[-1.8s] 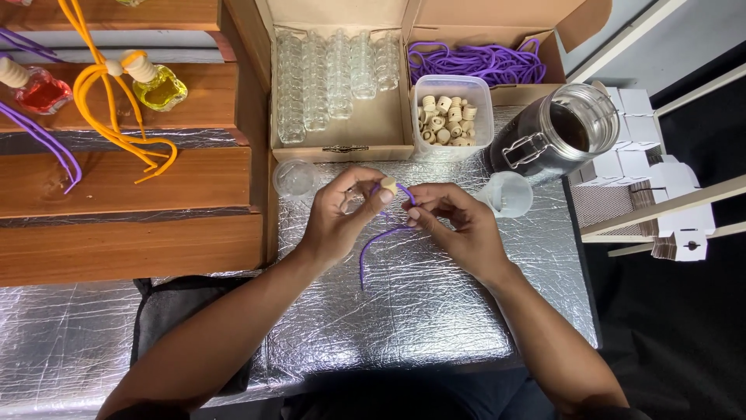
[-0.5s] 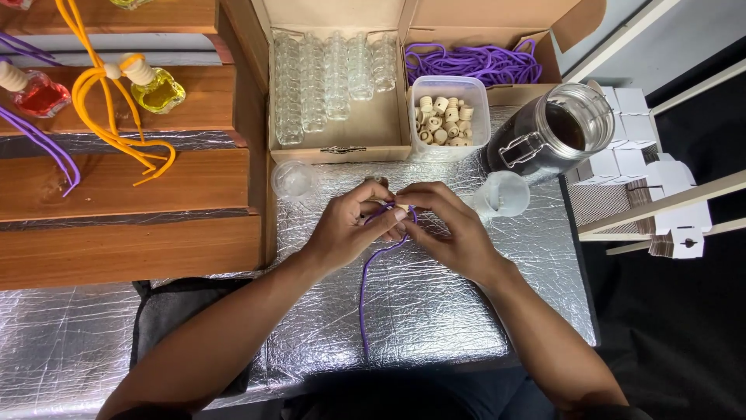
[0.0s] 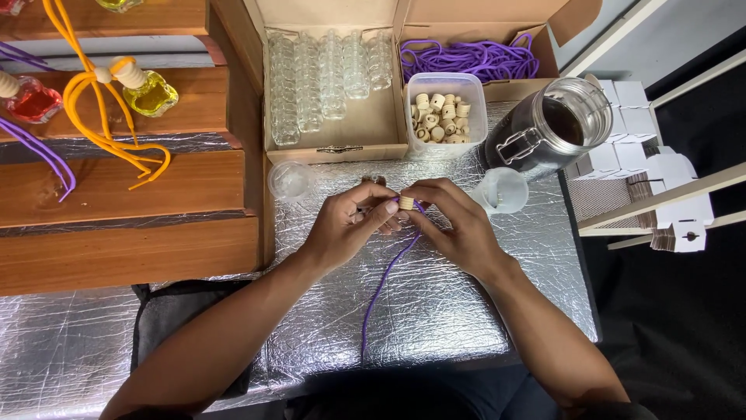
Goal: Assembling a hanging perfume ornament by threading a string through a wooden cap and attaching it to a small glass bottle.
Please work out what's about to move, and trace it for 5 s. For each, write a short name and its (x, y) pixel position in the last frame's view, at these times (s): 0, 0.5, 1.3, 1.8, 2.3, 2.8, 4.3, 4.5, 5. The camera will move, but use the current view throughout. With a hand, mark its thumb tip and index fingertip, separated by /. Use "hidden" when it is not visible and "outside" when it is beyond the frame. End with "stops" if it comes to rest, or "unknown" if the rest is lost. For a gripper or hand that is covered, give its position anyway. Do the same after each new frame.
small wooden bottle cap: (407, 203) (411, 201) (422, 194) (424, 194) (427, 193) (428, 193) (399, 216) (405, 222) (404, 215)
purple cord: (410, 243) (414, 239) (415, 231) (415, 230) (417, 230) (418, 230) (395, 239) (411, 243) (409, 242)
left hand: (394, 209)/(400, 204) (387, 205)/(399, 196) (395, 227)/(409, 191) (395, 234)/(411, 190) (395, 240)/(412, 190) (395, 244)/(414, 189) (396, 226)/(400, 192) (398, 226)/(408, 209) (401, 222)/(408, 196)
right hand: (407, 211)/(402, 193) (409, 207)/(405, 191) (420, 197)/(418, 181) (424, 195)/(419, 179) (425, 195)/(422, 179) (427, 195)/(424, 179) (420, 215)/(410, 181) (429, 201)/(397, 187) (421, 203)/(397, 240)

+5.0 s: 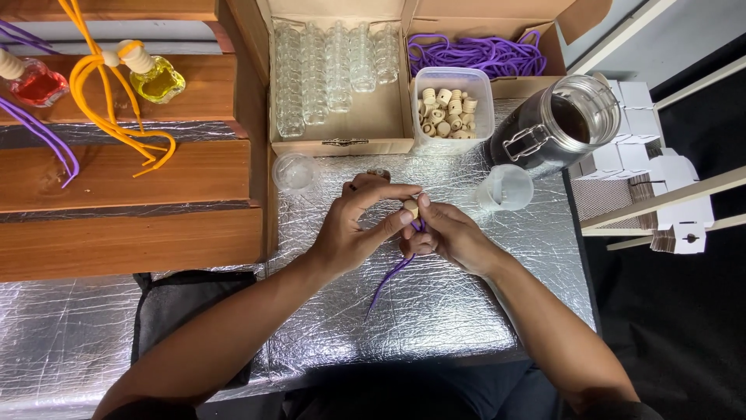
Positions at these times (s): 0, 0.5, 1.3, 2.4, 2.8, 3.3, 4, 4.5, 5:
small wooden bottle cap: (410, 209) (400, 199) (380, 158) (382, 161) (385, 167) (408, 195) (416, 193) (420, 191) (421, 191)
purple cord: (415, 236) (409, 233) (383, 227) (382, 227) (386, 233) (387, 239) (391, 240) (396, 244) (400, 243)
left hand: (408, 216)/(415, 190) (400, 199)/(406, 185) (378, 157)/(382, 138) (380, 161)/(378, 145) (382, 164)/(380, 149) (404, 194)/(400, 170) (401, 199)/(406, 183) (401, 207)/(411, 182) (399, 212)/(411, 184)
right hand: (427, 197)/(402, 234) (398, 220)/(400, 257) (382, 269)/(366, 292) (380, 270)/(368, 296) (395, 243)/(367, 241) (402, 211)/(407, 174) (415, 200)/(416, 182) (420, 197)/(420, 181) (421, 196)/(422, 181)

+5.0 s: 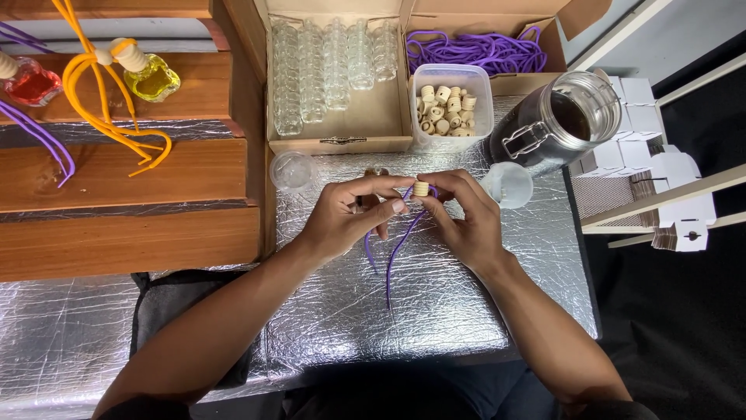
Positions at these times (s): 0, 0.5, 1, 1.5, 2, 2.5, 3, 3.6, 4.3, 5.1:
small wooden bottle cap: (421, 189) (423, 187) (424, 186) (408, 203) (412, 211) (411, 215) (409, 200) (392, 185) (388, 167) (379, 152)
purple cord: (399, 241) (402, 239) (403, 239) (402, 238) (404, 240) (411, 242) (413, 239) (398, 233) (384, 228) (380, 220)
left hand: (398, 210)/(410, 182) (399, 214)/(411, 182) (402, 217)/(412, 180) (402, 207)/(401, 170) (411, 217)/(417, 195) (411, 217)/(416, 194) (396, 196)/(409, 181) (391, 187)/(396, 170) (387, 170)/(386, 141) (376, 154)/(375, 134)
right hand: (421, 195)/(421, 179) (423, 193)/(424, 177) (425, 192)/(426, 177) (408, 204)/(408, 189) (443, 188)/(413, 179) (423, 200)/(387, 218) (422, 192)/(406, 224) (395, 221)/(388, 247) (379, 263)/(369, 288) (377, 260)/(357, 283)

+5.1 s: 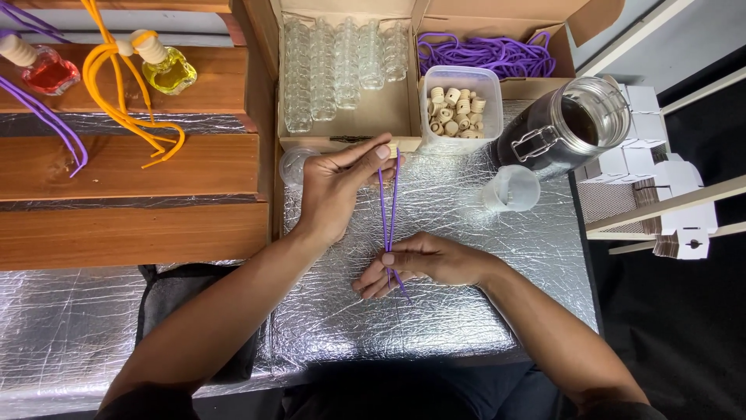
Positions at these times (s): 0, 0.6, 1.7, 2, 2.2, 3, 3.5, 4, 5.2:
small wooden bottle cap: (390, 152) (391, 152) (410, 197) (416, 192) (418, 192) (421, 189) (422, 188) (423, 188) (419, 206)
purple cord: (389, 219) (389, 221) (395, 244) (401, 244) (403, 244) (410, 240) (412, 238) stops
left hand: (387, 154)/(387, 134) (390, 154)/(388, 134) (409, 196)/(406, 183) (405, 196)/(405, 185) (406, 194)/(410, 187) (405, 200)/(413, 186) (403, 203)/(412, 185) (402, 205)/(412, 186) (417, 208)/(419, 194)
right hand: (386, 259)/(364, 282) (384, 263)/(358, 282) (406, 214)/(408, 183) (413, 204)/(412, 185) (413, 203)/(413, 182) (415, 200)/(416, 178) (417, 199)/(417, 177) (418, 199)/(419, 176) (445, 185)/(416, 181)

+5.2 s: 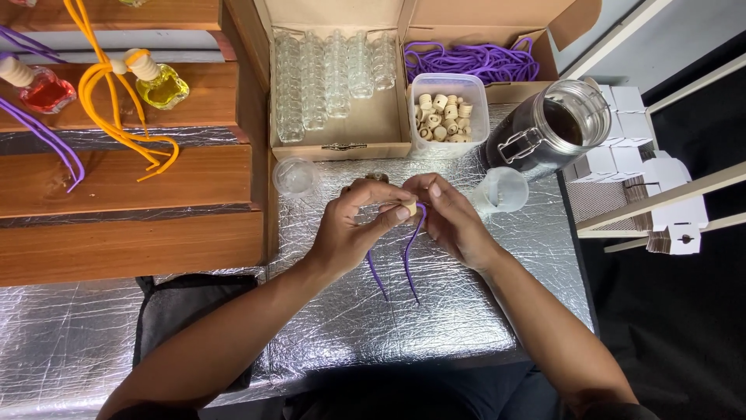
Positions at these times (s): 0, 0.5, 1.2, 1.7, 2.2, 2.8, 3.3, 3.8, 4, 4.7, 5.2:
small wooden bottle cap: (409, 209) (411, 214) (384, 180) (367, 163) (369, 164) (373, 161) (377, 168) (402, 203) (407, 197) stops
purple cord: (408, 245) (405, 253) (395, 230) (377, 228) (378, 230) (380, 230) (364, 230) (366, 238) stops
left hand: (407, 211)/(409, 197) (405, 216)/(407, 215) (385, 181)/(383, 170) (362, 162)/(361, 148) (365, 160)/(363, 149) (371, 158)/(367, 149) (374, 165)/(373, 157) (400, 204)/(394, 195) (397, 198)/(400, 190) (397, 203)/(404, 190) (395, 204)/(404, 189)
right hand: (434, 188)/(407, 185) (414, 197)/(394, 228) (392, 233)/(388, 260) (386, 274)/(372, 298) (384, 296)/(373, 323) (384, 298)/(365, 323) (395, 273)/(365, 283) (398, 214)/(398, 191) (402, 206)/(400, 187) (409, 201)/(405, 188) (409, 202)/(406, 186)

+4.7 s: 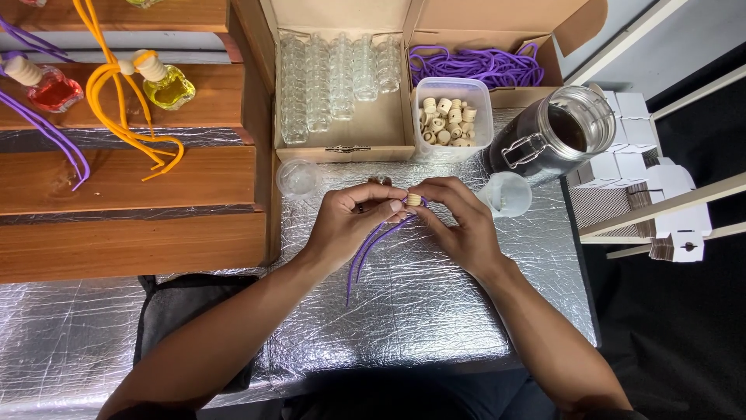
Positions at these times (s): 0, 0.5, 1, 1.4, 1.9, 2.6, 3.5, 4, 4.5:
small wooden bottle cap: (414, 199) (414, 199) (409, 209) (410, 213) (404, 203) (382, 178) (383, 179) (404, 203) (405, 213)
purple cord: (372, 238) (372, 237) (371, 243) (376, 246) (408, 237) (386, 235) (385, 237) (391, 250) (396, 258)
left hand: (401, 206)/(408, 194) (400, 208)/(408, 193) (405, 214)/(402, 188) (409, 217)/(413, 197) (406, 208)/(413, 190) (380, 178)/(382, 160) (383, 181)/(383, 162) (405, 213)/(399, 180) (404, 221)/(403, 189)
right hand: (414, 205)/(409, 192) (413, 206)/(410, 190) (407, 214)/(403, 198) (439, 202)/(409, 184) (421, 205)/(387, 228) (387, 275)/(365, 288) (384, 281)/(363, 292) (423, 210)/(408, 188) (407, 215)/(402, 198)

